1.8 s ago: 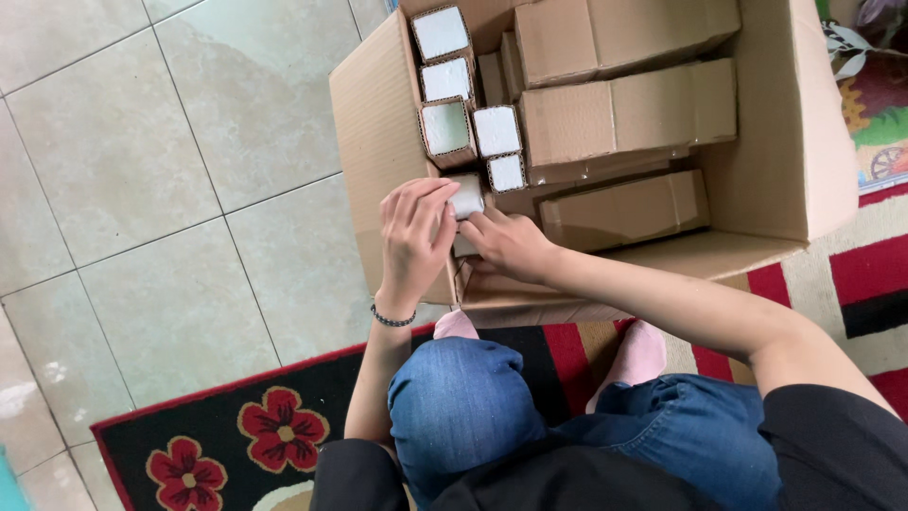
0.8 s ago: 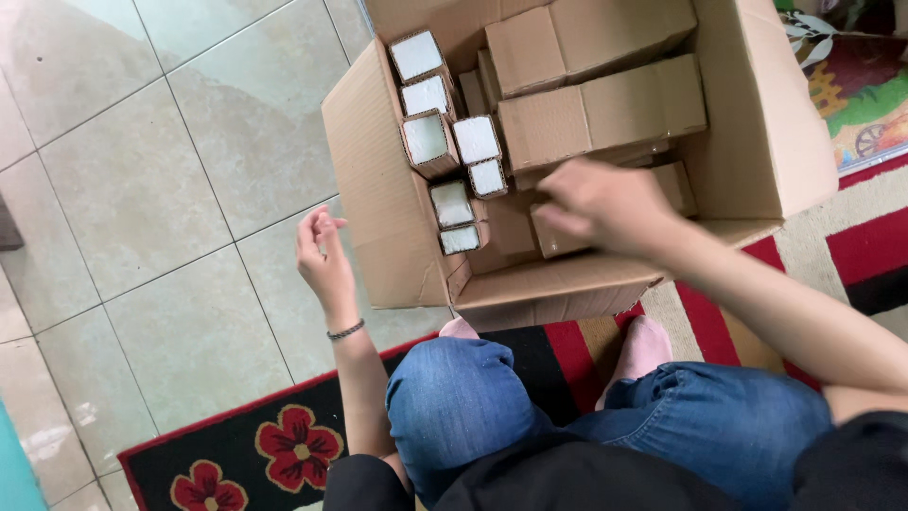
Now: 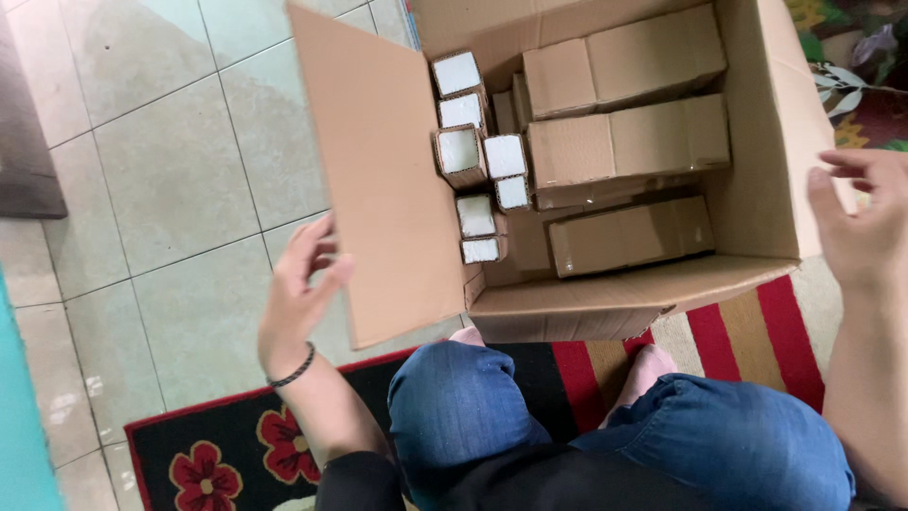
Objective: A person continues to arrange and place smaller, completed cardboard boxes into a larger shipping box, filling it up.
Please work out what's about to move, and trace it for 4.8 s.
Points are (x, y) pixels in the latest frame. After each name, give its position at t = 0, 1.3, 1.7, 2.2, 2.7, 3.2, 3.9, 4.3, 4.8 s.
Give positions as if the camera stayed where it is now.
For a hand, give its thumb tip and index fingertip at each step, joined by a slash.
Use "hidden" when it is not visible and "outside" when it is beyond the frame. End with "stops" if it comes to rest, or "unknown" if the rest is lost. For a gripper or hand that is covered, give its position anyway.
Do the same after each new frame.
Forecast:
long cardboard box with pale greenish end: (463, 156) (683, 131) (665, 224) (646, 198) (645, 202) (629, 196) stops
white-ended cardboard box: (463, 112) (463, 112) (463, 112) (463, 112) (463, 112) (463, 112) (463, 112) (475, 117) (495, 128)
white-ended cardboard box: (505, 156) (505, 156) (505, 156) (505, 156) (505, 156) (505, 156) (469, 175) (470, 169) (480, 184)
left hand: (349, 259)/(337, 215) (372, 234)/(323, 190) (382, 237)/(338, 183) (387, 237)/(341, 181) (389, 234)/(343, 178) (353, 247)/(307, 206) (429, 182)/(440, 143) (456, 137)/(466, 92) (509, 148)/(489, 98)
right hand: (816, 171)/(826, 156) (658, 197)/(669, 90) (582, 261)/(551, 223) (597, 214)/(595, 186) (605, 215)/(616, 202) (477, 166)/(525, 134) (491, 191)/(471, 150) (484, 194)/(470, 141) (500, 205)/(493, 159)

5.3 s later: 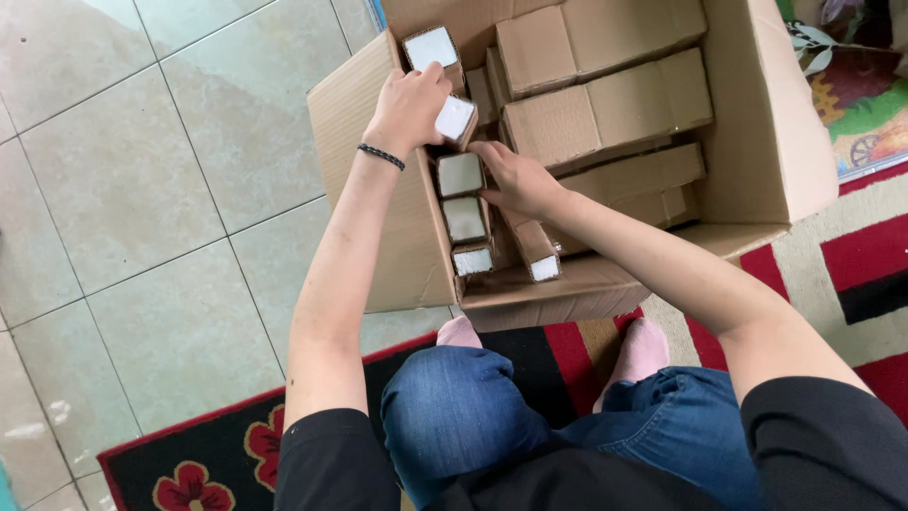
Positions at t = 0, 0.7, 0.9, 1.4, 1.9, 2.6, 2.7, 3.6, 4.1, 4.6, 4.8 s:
white-ended cardboard box: (455, 121) (436, 89) stops
white-ended cardboard box: (460, 175) (449, 140) (452, 145) (451, 147) (444, 133) stops
slim white-ended cardboard box: (535, 247) (535, 247) (535, 247) (535, 247) (535, 247) (535, 247) (535, 247) (534, 258) (491, 180) (470, 150) (470, 136)
white-ended cardboard box: (464, 219) (464, 219) (464, 219) (464, 204) (462, 191) (457, 181) stops
slim white-ended cardboard box: (472, 260) (472, 260) (472, 260) (472, 260) (472, 260) (472, 260) (472, 260) (467, 213) stops
left hand: (444, 131)/(435, 98) (440, 132)/(429, 103) (433, 166)/(438, 150) (441, 186)/(450, 176) (455, 195)/(451, 177) (452, 211)/(450, 174) (449, 206)/(450, 174) (455, 236)/(459, 187) (449, 224)/(449, 173) (462, 179)/(455, 155) (468, 181)/(457, 154)
right hand: (484, 194)/(472, 149) (464, 162)/(466, 114) (465, 171)/(482, 146) (478, 233)/(474, 181) (472, 218)/(481, 183) (472, 215)/(477, 195) (486, 216)/(487, 207) (502, 239)/(512, 206) (486, 183)/(509, 170) (466, 126)/(483, 129) (479, 116)/(487, 120)

